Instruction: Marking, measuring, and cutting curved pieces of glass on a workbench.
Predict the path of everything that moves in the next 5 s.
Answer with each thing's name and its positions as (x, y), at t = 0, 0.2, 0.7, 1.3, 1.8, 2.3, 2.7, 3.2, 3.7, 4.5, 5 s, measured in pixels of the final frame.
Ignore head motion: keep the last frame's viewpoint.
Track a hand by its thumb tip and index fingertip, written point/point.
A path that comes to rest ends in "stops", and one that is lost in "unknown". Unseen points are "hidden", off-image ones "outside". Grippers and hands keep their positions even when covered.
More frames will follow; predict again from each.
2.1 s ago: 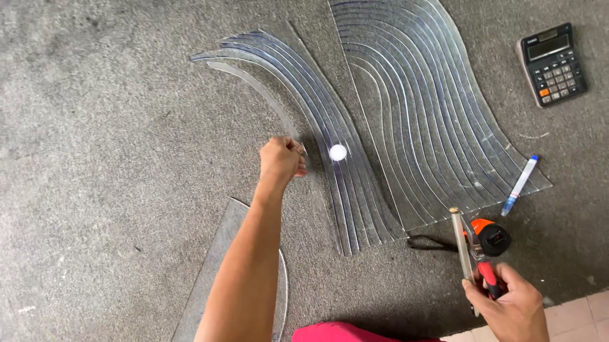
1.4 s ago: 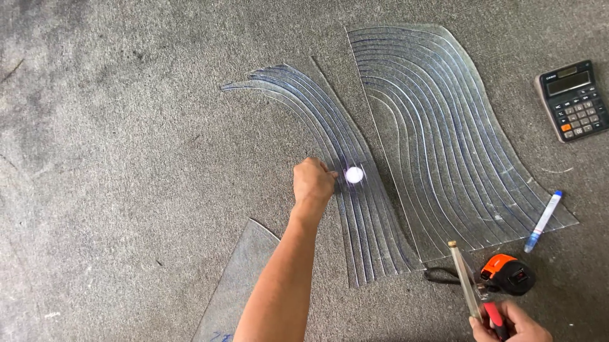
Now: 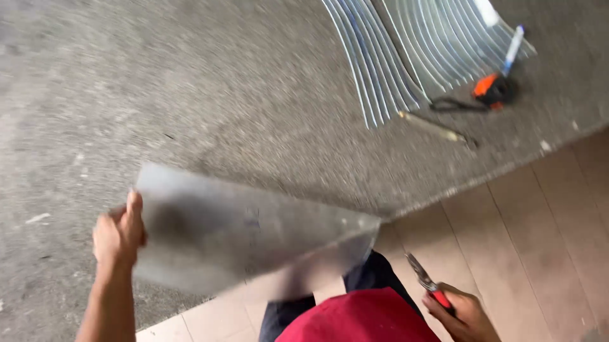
glass panel with one curved edge: (243, 233) (245, 220) (247, 220) (246, 219) (244, 222) (232, 228) (237, 201) (273, 159) (268, 164) stops
red and black pliers: (430, 285) (401, 318) (381, 300) (379, 295) (410, 310) (426, 295) (517, 240) (551, 107) (530, 102) stops
blue and white marker: (513, 50) (513, 50) (513, 50) (513, 50) (513, 50) (513, 50) (513, 50) (513, 50) (475, 61) (370, 181) (282, 202)
blue marker cap: (507, 67) (507, 67) (507, 67) (507, 67) (507, 67) (507, 67) (507, 67) (507, 67) (463, 88) (260, 154) (91, 209)
left hand: (134, 193)/(146, 232) (159, 158)/(151, 187) (295, 245)/(248, 196) (294, 241)/(247, 194) (293, 243)/(281, 192) (287, 244)/(285, 196) (265, 176)/(245, 173) (215, 116)/(221, 135) (202, 138)/(181, 148) (323, 202)/(320, 211) (122, 205)/(114, 220)
right hand: (427, 303)/(437, 317) (401, 329)/(396, 334) (392, 320)/(384, 322) (386, 308)/(384, 315) (421, 328)/(415, 332) (420, 310)/(417, 316) (499, 255)/(502, 251) (530, 132)/(540, 127) (463, 72)/(473, 85) (347, 194)/(341, 196) (284, 199)/(283, 191)

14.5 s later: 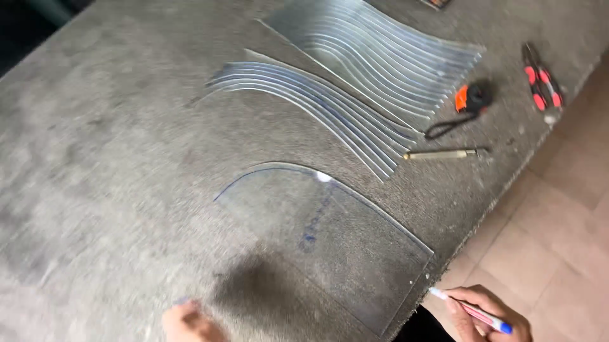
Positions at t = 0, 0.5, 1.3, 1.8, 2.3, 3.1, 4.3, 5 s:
blue and white marker: (471, 310) (433, 220) (483, 86) (462, 77) stops
blue marker cap: hidden (376, 257) (486, 117) (481, 104) (475, 91) stops
orange and black tape measure: (473, 98) (473, 98) (473, 98) (455, 109) (457, 221) (438, 241) (364, 190) (329, 168)
right hand: (452, 309)/(449, 300) (418, 225)/(415, 230) (469, 91)/(477, 110) (435, 125)/(437, 108) (439, 234)/(422, 196) (435, 218)/(415, 223) (365, 178)/(354, 184) (339, 164)/(329, 168)

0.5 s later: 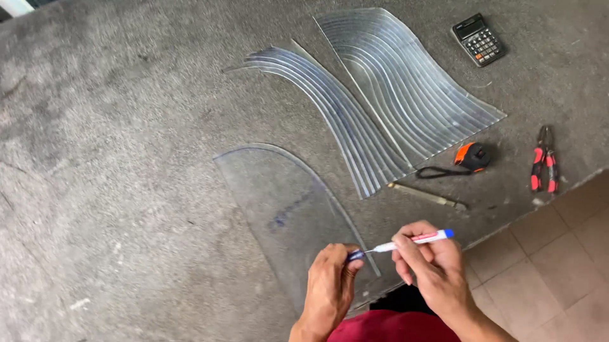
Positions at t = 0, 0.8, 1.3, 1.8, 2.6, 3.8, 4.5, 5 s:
blue and white marker: (414, 240) (503, 150) (487, 136) stops
blue marker cap: (355, 256) (497, 178) (496, 165) (495, 152) stops
orange and black tape measure: (472, 157) (472, 157) (470, 160) (433, 245) (413, 264) (365, 199) (341, 171) (346, 181)
left hand: (363, 264)/(360, 257) (417, 236)/(398, 227) (294, 281)/(273, 303) (381, 247)/(374, 245) (303, 312)/(299, 314) (266, 256)/(264, 257) (253, 227)/(246, 226) (261, 236)/(247, 230)
right hand: (400, 243)/(397, 247) (489, 149)/(491, 169) (449, 171)/(456, 156) (418, 263)/(414, 226) (419, 252)/(400, 249) (369, 194)/(357, 196) (350, 175)/(340, 175) (352, 183)/(343, 182)

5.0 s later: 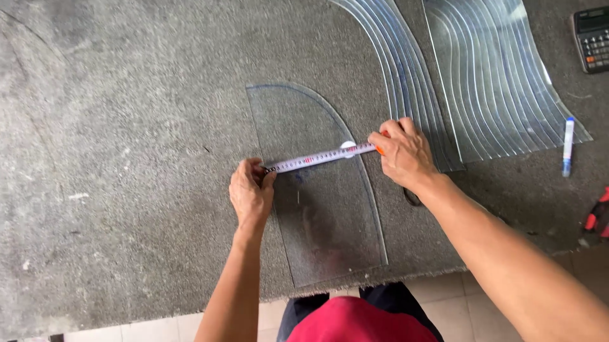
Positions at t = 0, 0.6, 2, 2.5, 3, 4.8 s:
orange and black tape measure: (387, 143) (385, 132) (391, 138) (423, 244) (414, 241) hidden
left hand: (274, 175)/(261, 165) (282, 191)/(245, 174) (282, 190)/(260, 171) (281, 257)/(263, 241) (293, 266)/(271, 245) unknown
right hand: (387, 149)/(378, 145) (385, 134)/(375, 130) (390, 142)/(380, 142) (427, 250)/(412, 243) (419, 246)/(406, 242) unknown

